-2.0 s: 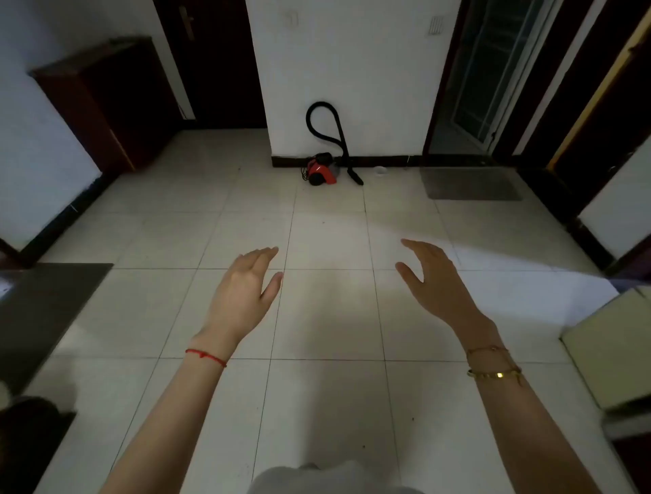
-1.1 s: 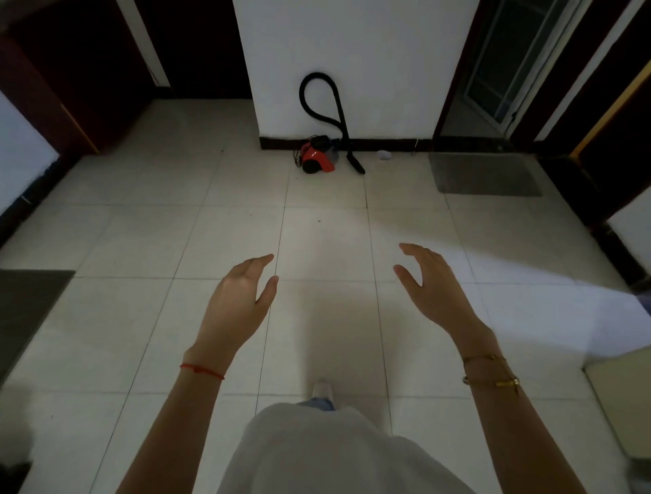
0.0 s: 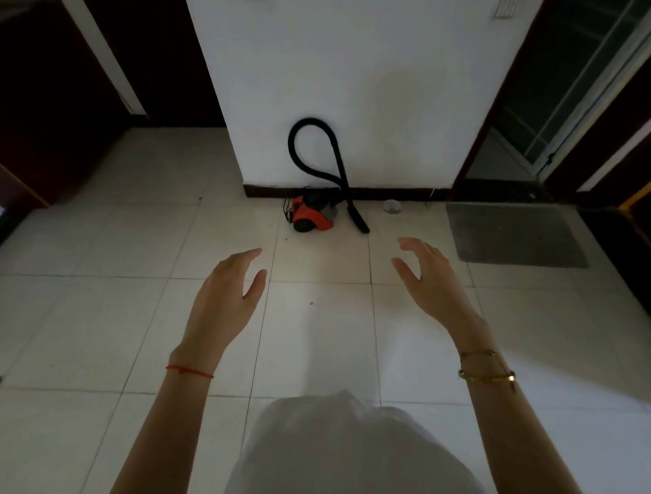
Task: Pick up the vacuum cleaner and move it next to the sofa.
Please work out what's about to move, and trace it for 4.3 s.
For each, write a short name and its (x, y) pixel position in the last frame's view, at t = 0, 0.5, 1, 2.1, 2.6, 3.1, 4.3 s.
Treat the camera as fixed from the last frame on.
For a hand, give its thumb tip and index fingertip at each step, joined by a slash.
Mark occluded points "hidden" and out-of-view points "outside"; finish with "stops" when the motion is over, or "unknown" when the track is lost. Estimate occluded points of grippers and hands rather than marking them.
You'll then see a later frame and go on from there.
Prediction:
left hand: (264, 273)/(259, 249) (275, 173)/(271, 163) (270, 100)/(269, 94) (294, 134)/(294, 133) (301, 178)/(300, 175) (300, 192)/(301, 190) (306, 192)/(307, 191)
right hand: (395, 259)/(400, 240) (357, 171)/(361, 164) (338, 99)/(339, 96) (336, 129)/(340, 124) (330, 171)/(342, 160) (327, 182)/(342, 165) (329, 180)/(342, 167)

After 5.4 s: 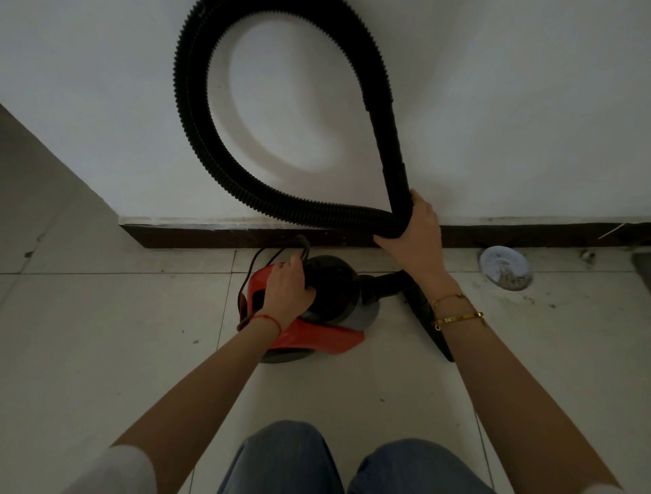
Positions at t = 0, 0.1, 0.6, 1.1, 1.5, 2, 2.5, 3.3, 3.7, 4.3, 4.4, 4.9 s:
red canister vacuum cleaner: (313, 308) (313, 308) (311, 308) (317, 324) (359, 451) hidden hidden hidden hidden hidden hidden hidden
black vacuum hose with wand: (378, 221) (379, 221) (380, 214) (406, 202) hidden hidden hidden hidden hidden hidden hidden hidden
black power cord with plug: (264, 257) (266, 257) (240, 310) (228, 327) (37, 454) hidden hidden hidden hidden hidden hidden hidden
left hand: (309, 286)/(303, 261) (311, 283)/(301, 266) (311, 280)/(315, 262) (311, 296)/(317, 263) (336, 355)/(355, 238) unknown
right hand: (371, 233)/(412, 190) (370, 233)/(411, 190) (380, 226)/(400, 201) (411, 210)/(424, 187) unknown

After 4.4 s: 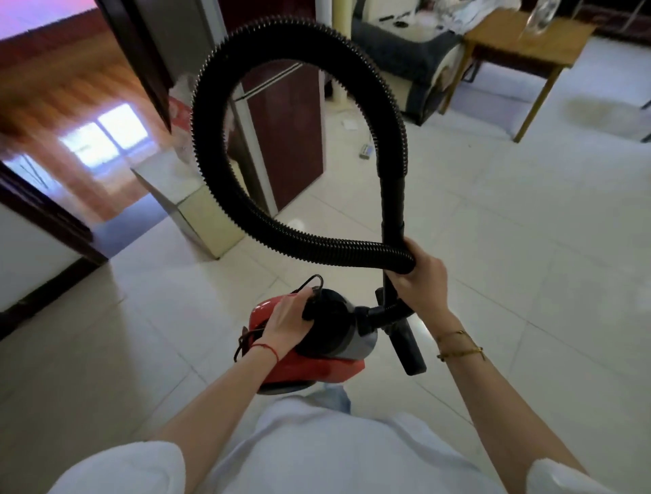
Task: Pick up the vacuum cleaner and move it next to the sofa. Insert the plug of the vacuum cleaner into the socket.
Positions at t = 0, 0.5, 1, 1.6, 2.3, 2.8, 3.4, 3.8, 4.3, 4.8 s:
red canister vacuum cleaner: (312, 339) (359, 241) (403, 173) (417, 121) (426, 88) (423, 97) (401, 132) stops
black vacuum hose with wand: (384, 257) (434, 175) (471, 106) (472, 59) (470, 29) (454, 47) (426, 97) (420, 106) (418, 103) (407, 101)
black power cord with plug: (243, 342) (320, 200) (382, 121) (403, 71) (421, 40) (417, 59) (395, 107) (394, 113) (401, 103) (390, 104)
left hand: (308, 311)/(315, 302) (371, 188)/(371, 192) (422, 115)/(422, 117) (435, 68)/(436, 66) (442, 40)/(445, 34) (434, 58)/(434, 52) (410, 106)/(409, 101) (414, 108)/(407, 110) (402, 104)/(402, 109) (388, 104)/(390, 107)
right hand: (387, 265)/(393, 238) (445, 160)/(453, 142) (488, 80)/(492, 67) (486, 33)/(489, 21) (486, 1)/outside (466, 23)/(466, 12) (434, 82)/(435, 75) (427, 95)/(429, 86) (425, 92)/(427, 86) (418, 95)/(422, 86)

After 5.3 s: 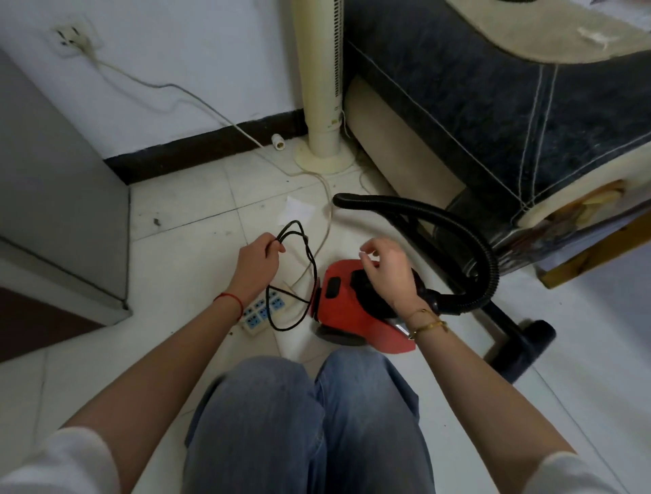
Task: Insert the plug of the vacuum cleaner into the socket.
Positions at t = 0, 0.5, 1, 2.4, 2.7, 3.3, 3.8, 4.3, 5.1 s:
black power cord with plug: (288, 244) (267, 243) (231, 231) (302, 268) (302, 273) (312, 276) (288, 261) (260, 271) (297, 317)
left hand: (271, 244)/(281, 252) (256, 240)/(251, 247) (210, 203)/(220, 211) (296, 286)/(296, 292) (308, 289)/(308, 288) (317, 275)/(317, 276) (286, 254)/(289, 256) (252, 273)/(255, 277) (314, 320)/(318, 321)
right hand: (364, 254)/(364, 254) (326, 266)/(324, 267) (320, 251)/(318, 253) (330, 263)/(317, 260) (345, 260)/(330, 259) (345, 274)/(367, 278) (356, 275)/(377, 278) (354, 270)/(373, 276) (352, 278)/(371, 283)

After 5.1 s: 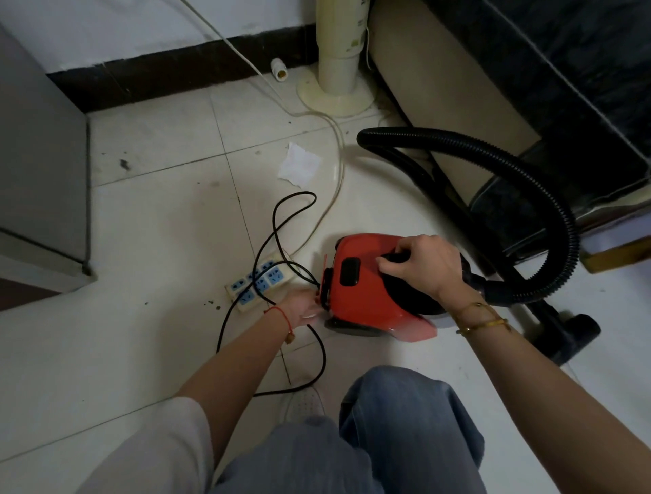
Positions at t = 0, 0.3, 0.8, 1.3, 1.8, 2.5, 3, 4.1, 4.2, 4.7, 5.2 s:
red canister vacuum cleaner: (389, 285) (388, 283) (384, 284) (386, 286) (386, 285) (402, 290) (405, 284) stops
black power cord with plug: (300, 295) (304, 296) (308, 298) (307, 295) (292, 284) (241, 179) (316, 231) (224, 257) (228, 268) (224, 288) (213, 285)
left hand: (321, 300)/(326, 301) (319, 297)/(321, 299) (317, 298)/(319, 299) (307, 291)/(303, 289) (309, 291)/(307, 294) (278, 235)/(276, 244) (290, 265)/(289, 273) (257, 309)/(245, 294) (256, 309)/(246, 292) (246, 325)/(237, 290) (229, 311)/(217, 296)
right hand: (379, 257)/(403, 264) (378, 256)/(403, 264) (377, 256)/(402, 265) (375, 257)/(401, 267) (375, 260)/(403, 267) (391, 261)/(417, 267) (321, 207)/(331, 229) (259, 243)/(252, 247) (256, 250)/(246, 253) (244, 265)/(241, 270) (228, 262)/(231, 267)

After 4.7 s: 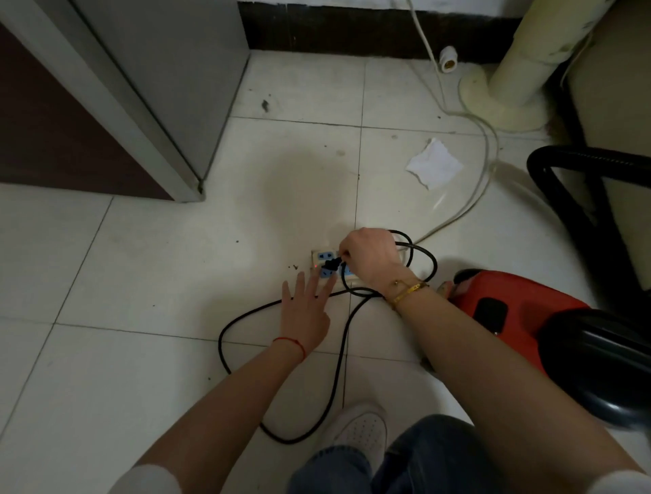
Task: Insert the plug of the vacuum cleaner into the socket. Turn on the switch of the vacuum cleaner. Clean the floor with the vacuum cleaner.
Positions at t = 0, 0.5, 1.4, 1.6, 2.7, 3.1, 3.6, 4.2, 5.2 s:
black vacuum hose with wand: (615, 166) (615, 166) (615, 166) (615, 166) (615, 166) (615, 166) (615, 166) outside outside
black power cord with plug: (332, 264) (322, 255) (317, 256) (321, 257) (350, 280) stops
left hand: (325, 309)/(331, 270) (314, 288)/(308, 267) (316, 277)/(304, 243) (316, 280)/(304, 246) (485, 338)/(507, 314) (470, 339)/(496, 326) (484, 334)/(495, 329) outside outside
right hand: (353, 248)/(345, 252) (338, 237)/(337, 244) (326, 251)/(322, 247) (327, 250)/(327, 247) outside outside outside outside outside

